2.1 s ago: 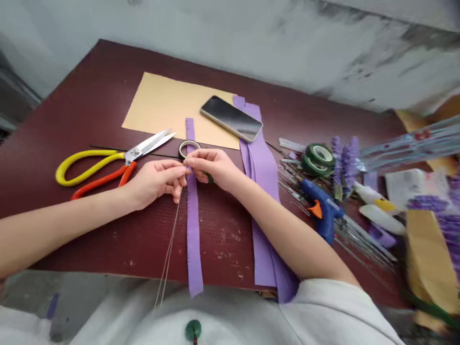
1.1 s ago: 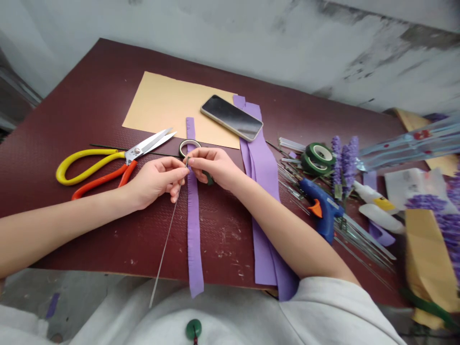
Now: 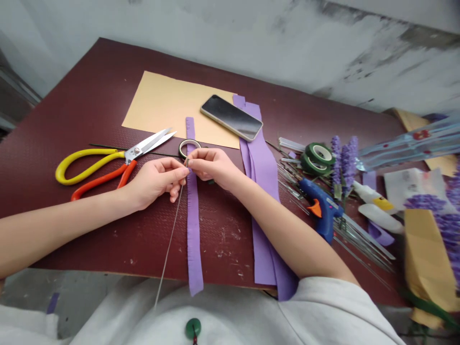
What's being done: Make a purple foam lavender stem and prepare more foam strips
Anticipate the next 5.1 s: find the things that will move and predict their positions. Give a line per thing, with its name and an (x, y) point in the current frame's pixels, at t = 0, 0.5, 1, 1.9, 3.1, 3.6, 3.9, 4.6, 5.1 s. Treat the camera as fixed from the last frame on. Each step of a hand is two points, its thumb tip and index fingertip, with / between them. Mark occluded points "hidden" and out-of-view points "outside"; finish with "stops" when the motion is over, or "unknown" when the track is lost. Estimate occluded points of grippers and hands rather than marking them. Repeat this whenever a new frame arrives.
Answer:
green floral tape strip: (189, 162) (195, 164) (185, 162) (187, 161) (190, 160) (191, 162) (200, 172) (188, 159) (187, 156)
right hand: (186, 164)/(189, 165) (197, 162)/(189, 164) (184, 162)/(188, 167) (186, 160)/(187, 163) (186, 161)/(186, 164) (186, 161)/(184, 165) (188, 161)/(186, 164) stops

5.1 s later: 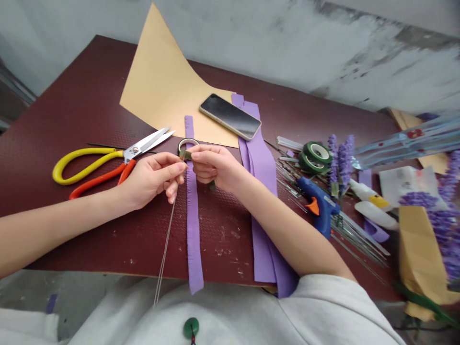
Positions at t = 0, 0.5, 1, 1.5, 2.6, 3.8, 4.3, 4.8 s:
pair of thin floral wires: (168, 233) (165, 231) (158, 231) (158, 231) (159, 231) (167, 229) (168, 229) (164, 232)
green floral tape strip: (186, 155) (186, 155) (184, 157) (183, 159) (192, 166) (196, 169) (195, 169) (211, 197)
left hand: (194, 170)/(184, 169) (190, 171)/(180, 172) (190, 174)/(174, 171) (190, 175)/(182, 178) (190, 190)/(181, 189) (188, 192)/(189, 196) (187, 190)/(183, 192) (192, 178)/(180, 181)
right hand: (190, 157)/(190, 157) (189, 156)/(189, 156) (185, 158)/(185, 162) (179, 162)/(185, 165) (185, 173)/(187, 172) (185, 176)/(192, 176) (183, 177)/(192, 176) (180, 163)/(190, 168)

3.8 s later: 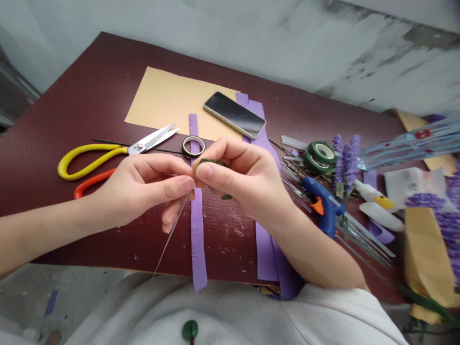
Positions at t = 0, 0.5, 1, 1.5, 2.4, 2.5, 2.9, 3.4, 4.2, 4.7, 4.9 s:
pair of thin floral wires: (175, 222) (176, 223) (170, 227) (211, 225) (257, 221) (280, 183) (290, 133) (308, 94) (314, 97) (315, 95) (312, 92)
green floral tape strip: (206, 162) (204, 162) (217, 193) (217, 183) (197, 189) (196, 185) (200, 166) (207, 162) (192, 163) (194, 172) (193, 172)
left hand: (196, 185)/(197, 190) (195, 185)/(190, 187) (198, 173)/(186, 176) (188, 162)/(196, 145) (184, 187)/(193, 193) (184, 183)/(189, 191) (186, 168)/(183, 167) (195, 166)/(185, 165) (189, 164)/(184, 172) (187, 173)/(187, 177) (184, 170)/(186, 174)
right hand: (196, 169)/(201, 170) (193, 170)/(200, 170) (187, 157)/(196, 163) (195, 147)/(202, 150) (195, 190)/(201, 197) (195, 186)/(195, 194) (198, 163)/(189, 158) (187, 161)/(191, 162) (191, 156)/(193, 160) (189, 163)/(198, 171) (189, 159)/(202, 173)

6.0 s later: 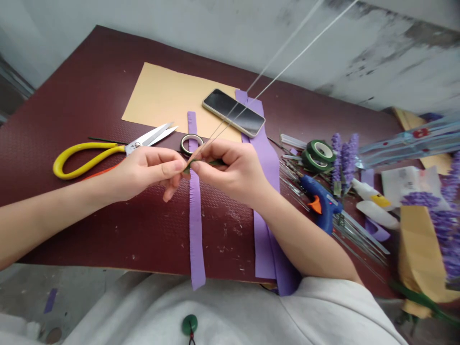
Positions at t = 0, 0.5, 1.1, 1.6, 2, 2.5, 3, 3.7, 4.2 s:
pair of thin floral wires: (262, 84) (286, 86) (291, 84) (290, 90) (307, 130) (319, 114) (318, 122) (315, 149) (297, 128)
green floral tape strip: (194, 164) (193, 170) (191, 167) (188, 163) (185, 164) (187, 167) (185, 166) (181, 163) (181, 171)
left hand: (193, 172)/(184, 183) (190, 179)/(178, 187) (193, 175)/(183, 178) (183, 170)/(190, 169) (183, 168)/(181, 173) (183, 176)/(178, 184) (182, 177)/(179, 170) (176, 159)/(167, 173) (186, 161)/(175, 179)
right hand: (192, 166)/(192, 171) (191, 173)/(184, 169) (190, 167)/(192, 171) (190, 158)/(196, 164) (186, 162)/(195, 171) (192, 165)/(195, 169) (189, 164)/(201, 174) (188, 169)/(184, 165) (182, 166)/(194, 176)

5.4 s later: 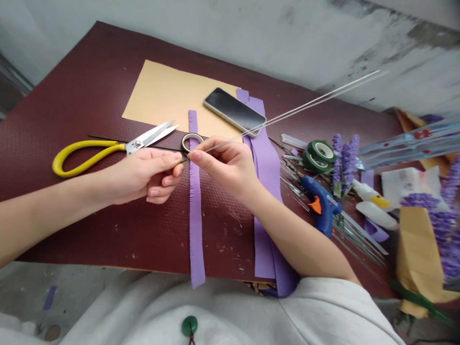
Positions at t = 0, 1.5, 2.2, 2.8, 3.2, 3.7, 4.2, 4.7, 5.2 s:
pair of thin floral wires: (284, 116) (259, 189) (252, 236) (233, 223) (226, 239) (213, 218) (216, 222) (207, 223) (210, 224)
green floral tape strip: (184, 161) (196, 173) (176, 175) (174, 173) (187, 172) (176, 170) stops
left hand: (190, 161)/(174, 177) (180, 167)/(174, 176) (177, 174)/(177, 168) (176, 172)/(174, 171) (170, 167)/(174, 164) (173, 165)/(177, 157) (177, 164)/(171, 170) (177, 170)/(177, 173) (176, 172)/(181, 171)
right hand: (188, 154)/(192, 159) (179, 177)/(183, 178) (180, 182)/(183, 185) (180, 179)/(178, 178) (193, 179)/(176, 165) (175, 176)/(183, 183) (178, 180)/(186, 187) (185, 167)/(189, 178) (179, 169)/(188, 175)

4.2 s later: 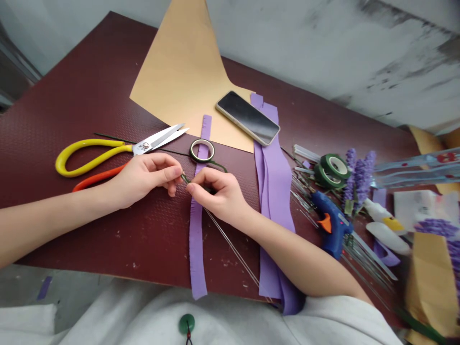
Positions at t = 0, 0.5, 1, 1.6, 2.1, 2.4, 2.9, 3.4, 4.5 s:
pair of thin floral wires: (226, 239) (216, 238) (219, 240) (220, 241) (217, 242) (214, 245) (206, 246) (202, 251) (201, 248)
green floral tape strip: (185, 179) (189, 178) (187, 179) (197, 183) (188, 180) (187, 179) (187, 179) (189, 179) (194, 179)
left hand: (188, 172)/(180, 177) (186, 178)/(186, 180) (186, 180)/(191, 179) (187, 181)/(188, 178) (187, 184)/(184, 184) (188, 186)/(185, 185) (192, 187)/(185, 187) (191, 187)/(182, 181) (192, 186)/(182, 185)
right hand: (187, 188)/(195, 196) (195, 175)/(199, 186) (190, 178)/(198, 184) (186, 187)/(197, 183) (190, 180)/(195, 184) (190, 177)/(197, 184) (193, 179)/(199, 185) (196, 178)/(203, 185) (193, 181)/(193, 164)

